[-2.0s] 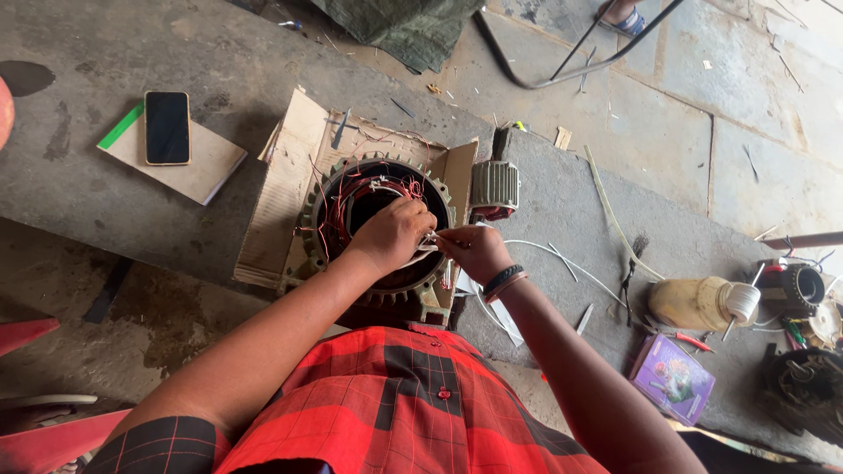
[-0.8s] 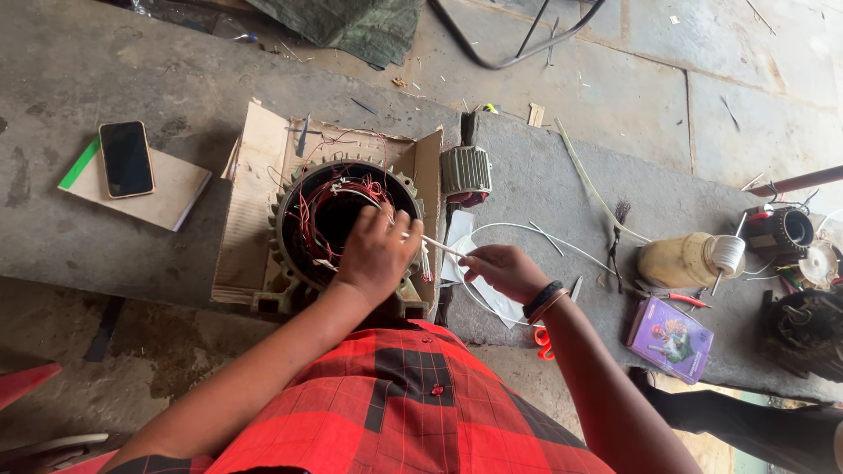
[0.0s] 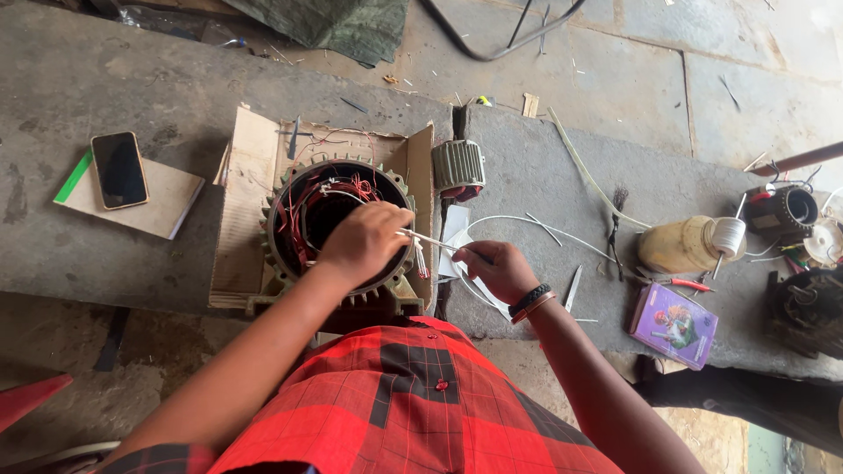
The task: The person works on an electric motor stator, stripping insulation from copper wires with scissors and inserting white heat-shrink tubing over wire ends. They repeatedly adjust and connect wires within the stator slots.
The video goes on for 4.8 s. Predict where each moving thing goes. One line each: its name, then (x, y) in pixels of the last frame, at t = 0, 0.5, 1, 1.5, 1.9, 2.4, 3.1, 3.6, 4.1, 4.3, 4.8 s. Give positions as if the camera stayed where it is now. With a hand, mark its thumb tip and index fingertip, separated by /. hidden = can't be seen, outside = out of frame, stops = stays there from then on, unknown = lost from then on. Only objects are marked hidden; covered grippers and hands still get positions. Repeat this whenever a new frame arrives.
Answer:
white-sleeved copper lead wire: (432, 241) (432, 241) (433, 240) (435, 242) (443, 246) (433, 243) (440, 245) (471, 261) (489, 277) (495, 276) (461, 225)
left hand: (404, 239)/(408, 220) (402, 234)/(403, 231) (396, 232)/(396, 229) (395, 232)/(398, 231) (418, 242)/(419, 234) (405, 238)/(405, 227) (409, 240)/(416, 233) (446, 247)/(455, 243) (486, 280)/(479, 278) (488, 276)/(481, 275) (459, 232)/(455, 227)
right hand: (462, 253)/(454, 256) (461, 255)/(453, 258) (460, 253)/(454, 257) (461, 255)/(455, 257) (460, 257)/(454, 259) (458, 256)/(452, 259) (466, 260)/(461, 255) (499, 281)/(490, 275) (533, 310)/(516, 290) (554, 314)/(541, 298) (520, 236)/(512, 228)

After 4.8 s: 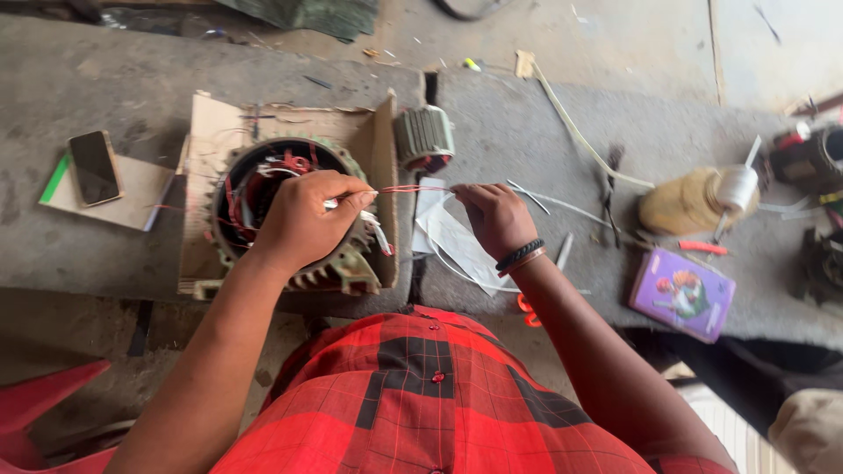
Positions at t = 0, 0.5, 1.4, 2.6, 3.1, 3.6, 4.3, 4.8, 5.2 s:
white-sleeved copper lead wire: (382, 191) (295, 140) (276, 170) (277, 177) (280, 173) (278, 176) (276, 181) (285, 175) (283, 175)
left hand: (364, 198)/(363, 192) (252, 175)/(252, 143) (219, 191)/(237, 180) (221, 198)/(240, 185) (218, 195)/(240, 184) (216, 196)/(238, 186) (223, 194)/(238, 183) (216, 190)/(230, 172) (214, 191)/(228, 174)
right hand: (463, 201)/(453, 192) (347, 146)/(338, 135) (325, 154)/(316, 153) (320, 174)/(312, 171) (325, 165)/(319, 167) (325, 170)/(316, 171) (328, 179)/(326, 171) (335, 182)/(336, 177) (331, 182)/(335, 180)

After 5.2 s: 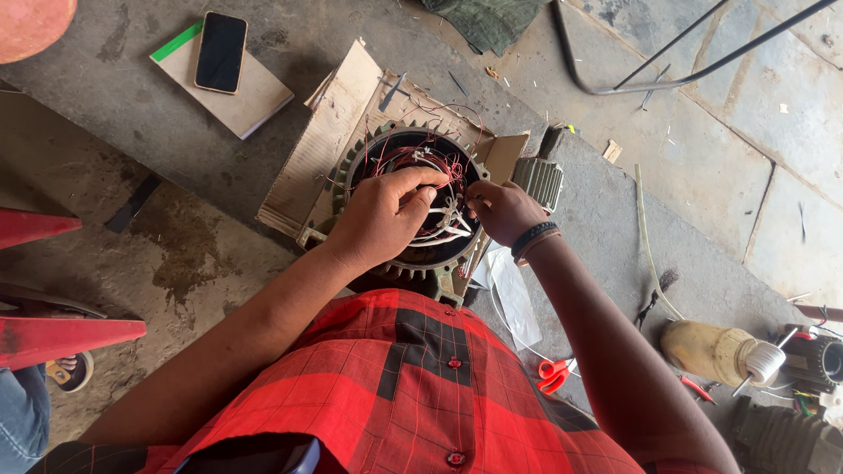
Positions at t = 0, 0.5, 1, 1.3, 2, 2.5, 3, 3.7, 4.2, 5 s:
white-sleeved copper lead wire: (456, 187) (454, 198) (455, 203) (457, 202) (453, 196) (453, 197) (456, 206) (494, 236) (495, 242) (500, 250)
left hand: (429, 189)/(443, 178) (430, 194)/(442, 185) (430, 190)/(440, 181) (436, 189)/(448, 181) (430, 196)/(439, 184) (428, 202)/(440, 188) (438, 207)/(438, 200) (500, 206)/(491, 202) (476, 210)/(471, 213) (495, 214)/(498, 206)
right hand: (471, 203)/(471, 201) (474, 212)/(473, 210) (471, 217)/(466, 211) (465, 218)/(468, 203) (470, 207)/(473, 201) (468, 206)/(471, 200) (497, 225)/(494, 214) (501, 251)/(498, 247) (523, 273)/(521, 271) (531, 293)/(527, 292)

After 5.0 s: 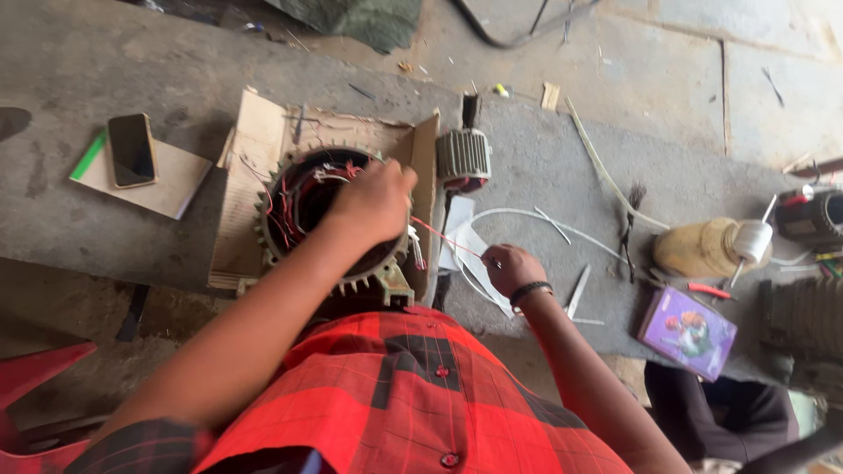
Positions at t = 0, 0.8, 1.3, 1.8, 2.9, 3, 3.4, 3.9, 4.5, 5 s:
white-sleeved copper lead wire: (432, 229) (408, 219) (420, 221) (424, 219) (396, 213) (397, 213) (407, 214) (410, 214) (412, 216) (417, 218)
left hand: (401, 198)/(403, 190) (380, 199)/(382, 196) (393, 208)/(397, 208) (392, 212)/(392, 215) (373, 213)/(381, 203) (376, 212)/(379, 205) (378, 209)/(383, 211) (384, 217)/(389, 214) (386, 215)/(398, 214) (389, 217)/(396, 216)
right hand: (486, 258)/(484, 258) (413, 223)/(412, 213) (438, 228)/(435, 225) (450, 228)/(444, 226) (408, 215)/(410, 208) (409, 217)/(411, 211) (421, 216)/(421, 213) (426, 219)/(422, 213) (421, 217)/(419, 213) (430, 215)/(428, 220)

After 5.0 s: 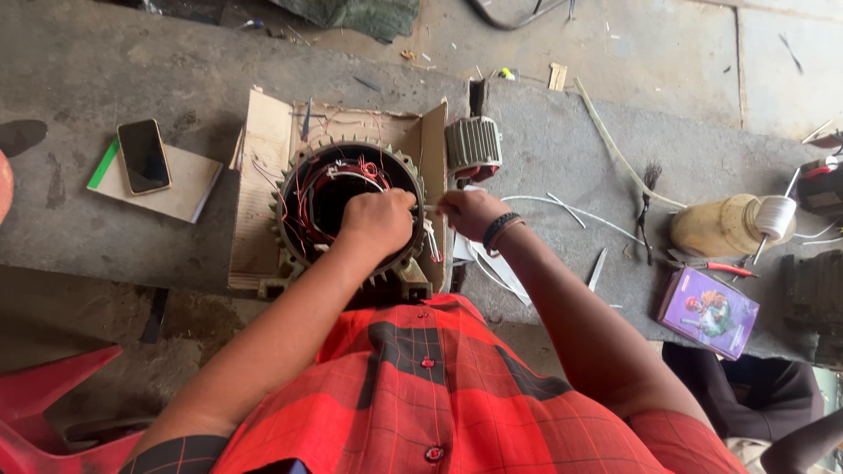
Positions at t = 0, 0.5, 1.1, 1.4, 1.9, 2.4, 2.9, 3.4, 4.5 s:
white-sleeved copper lead wire: (429, 208) (442, 207) (455, 211) (462, 212) (462, 212) (462, 212) (462, 212) (462, 212) hidden
thin bare copper wire end: (270, 228) (270, 228) (270, 228) (270, 228) (270, 228) (298, 231) (324, 234) (319, 241) hidden
left hand: (402, 209)/(409, 208) (402, 212)/(405, 212) (402, 214)/(407, 208) (394, 220)/(409, 199) (403, 261)/(403, 248) (316, 281)/(312, 272) (315, 234)/(313, 223) (316, 228)/(336, 235) (294, 140)/(308, 140)
right hand: (443, 205)/(441, 210) (460, 211)/(455, 218) (483, 223)/(487, 208) (535, 290)/(533, 277) (550, 349)/(548, 342) (490, 301)/(484, 298) (359, 244)/(347, 225) (351, 227)/(337, 206) (397, 135)/(400, 134)

